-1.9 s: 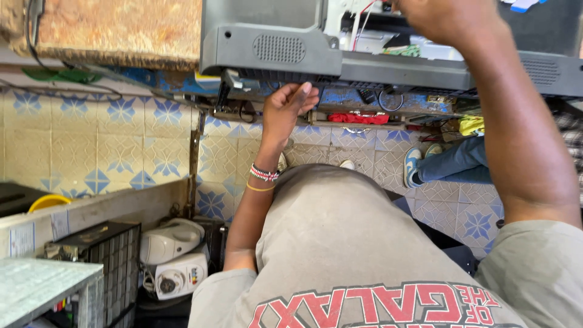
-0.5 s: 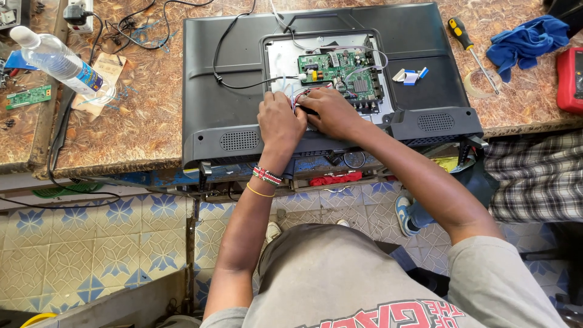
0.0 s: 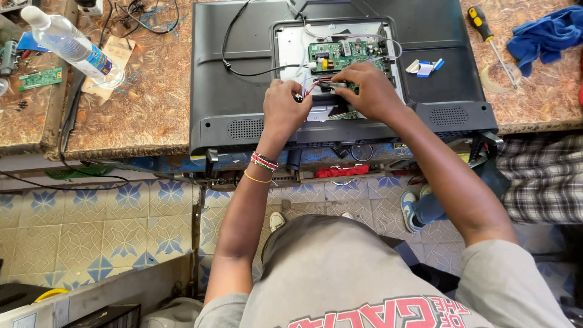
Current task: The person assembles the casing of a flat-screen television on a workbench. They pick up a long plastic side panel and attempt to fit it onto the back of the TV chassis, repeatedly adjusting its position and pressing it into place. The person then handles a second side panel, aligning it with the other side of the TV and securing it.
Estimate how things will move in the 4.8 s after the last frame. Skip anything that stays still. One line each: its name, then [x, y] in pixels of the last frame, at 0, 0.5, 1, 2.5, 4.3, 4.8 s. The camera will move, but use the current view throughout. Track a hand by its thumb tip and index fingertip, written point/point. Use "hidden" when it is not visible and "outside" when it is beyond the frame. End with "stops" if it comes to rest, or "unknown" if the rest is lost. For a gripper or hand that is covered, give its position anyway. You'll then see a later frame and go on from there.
thin red and white wire bundle: [312, 87] [284, 80] [292, 73] [334, 92] stops
left hand: [308, 100]/[301, 99] [283, 104]/[281, 103] [290, 103]/[284, 99] [286, 171]/[289, 163] unknown
right hand: [335, 94]/[332, 84] [305, 114]/[303, 99] [306, 108]/[305, 104] [318, 157]/[312, 136] unknown

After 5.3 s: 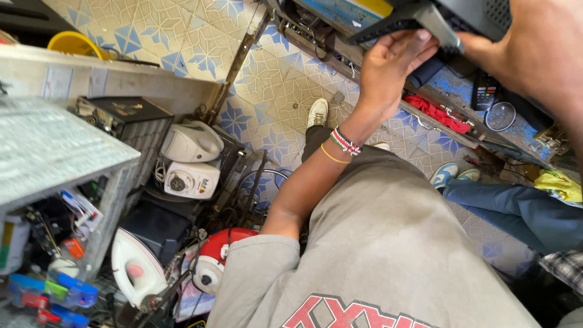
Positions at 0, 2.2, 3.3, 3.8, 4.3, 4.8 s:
long grey plastic panel with speaker grilles: [519, 32] outside outside outside outside outside
left hand: [423, 41]/[419, 34] outside/[396, 28] [497, 27]/[489, 68] [510, 23]/[488, 71] outside/[483, 40] outside/[482, 30]

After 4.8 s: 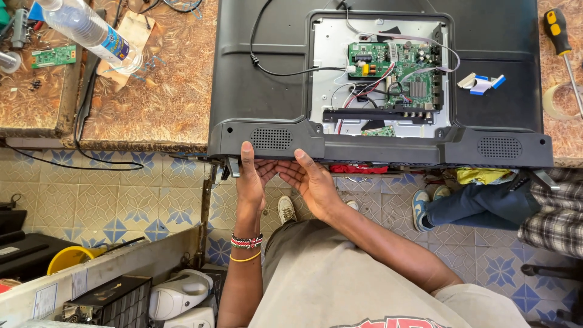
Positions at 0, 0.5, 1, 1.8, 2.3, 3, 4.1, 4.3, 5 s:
long grey plastic panel with speaker grilles: [383, 150] [380, 151] [364, 146] [359, 146] [356, 145] [370, 155] [380, 153] stops
left hand: [241, 142]/[265, 154] [324, 199]/[339, 211] [500, 185]/[542, 140] [478, 166]/[520, 128] [478, 156]/[513, 128] [500, 201]/[548, 142] [254, 169]/[230, 128] [263, 177]/[247, 134] [258, 147]/[258, 128]
right hand: [298, 151]/[288, 160] [354, 186]/[350, 186] [496, 207]/[486, 205] [504, 168]/[492, 170] [510, 178]/[502, 176] [555, 155]/[562, 142] [473, 176]/[506, 133] [471, 176]/[492, 131] [474, 179]/[493, 135]

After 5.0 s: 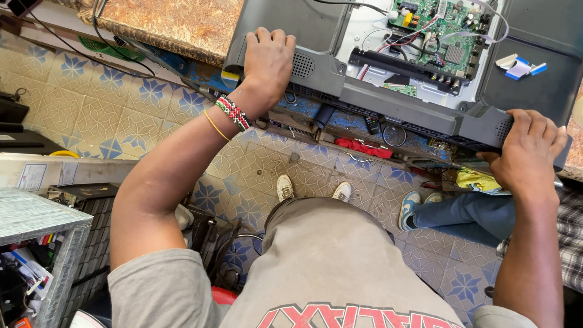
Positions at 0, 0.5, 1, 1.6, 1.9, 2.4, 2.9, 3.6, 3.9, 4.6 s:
long grey plastic panel with speaker grilles: [399, 108] [399, 105] [397, 106] [412, 110] [412, 110] [416, 109] [418, 111] [410, 110] [427, 113] [404, 109]
left hand: [277, 67]/[283, 47] [278, 58]/[285, 44] [278, 69]/[281, 43] [409, 162]/[422, 89] [489, 195]/[489, 182] [509, 163]/[567, 125] [513, 167]/[574, 127] [505, 168]/[576, 121] [474, 176]/[472, 169] [455, 126]/[449, 144]
right hand: [480, 156]/[515, 114] [481, 155]/[514, 111] [477, 155]/[514, 108] [450, 178]/[462, 165] [505, 211]/[502, 204] [577, 183]/[568, 175] [576, 173]/[566, 165] [567, 173]/[558, 166] outside/[569, 168] outside/[568, 170]

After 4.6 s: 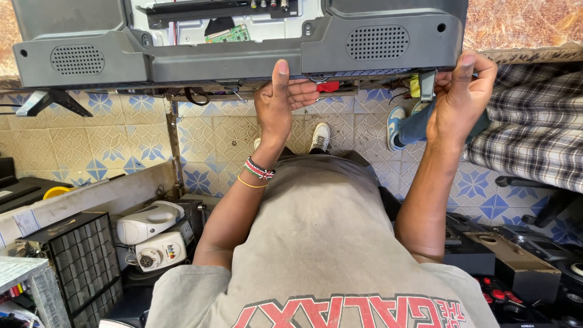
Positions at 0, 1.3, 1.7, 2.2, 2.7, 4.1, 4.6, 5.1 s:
long grey plastic panel with speaker grilles: [228, 62] [225, 61] [224, 59] [224, 60] [213, 62] [218, 65] [225, 63] [235, 60]
left hand: [283, 66]/[310, 82] [357, 80]/[357, 79] [349, 80]/[355, 86] [319, 92]/[334, 106] [346, 62]/[386, 8] [362, 58]/[393, 38] [367, 55]/[400, 35] [372, 56]/[394, 27]
right hand: [470, 58]/[466, 62] [398, 73]/[390, 78] [399, 73]/[390, 79] [396, 68]/[372, 73] [404, 54]/[374, 61] [411, 41]/[397, 50] [409, 44]/[394, 49] [409, 43]/[406, 44]

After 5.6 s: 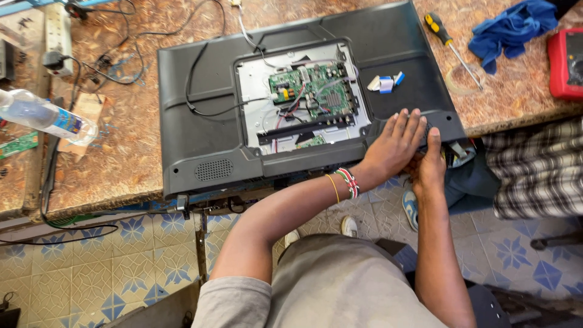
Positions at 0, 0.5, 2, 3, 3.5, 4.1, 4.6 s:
long grey plastic panel with speaker grilles: [312, 159] [318, 161] [318, 158] [275, 173] [278, 182] [278, 179] [280, 177]
left hand: [413, 138]/[424, 119] [309, 172]/[319, 179] [270, 182]/[270, 182] [161, 217]/[181, 207] [168, 207]/[183, 207] [164, 212]/[168, 204] [159, 209]/[173, 204]
right hand: [436, 125]/[425, 130] [381, 159]/[364, 168] [337, 168]/[322, 182] [220, 196]/[208, 167] unknown

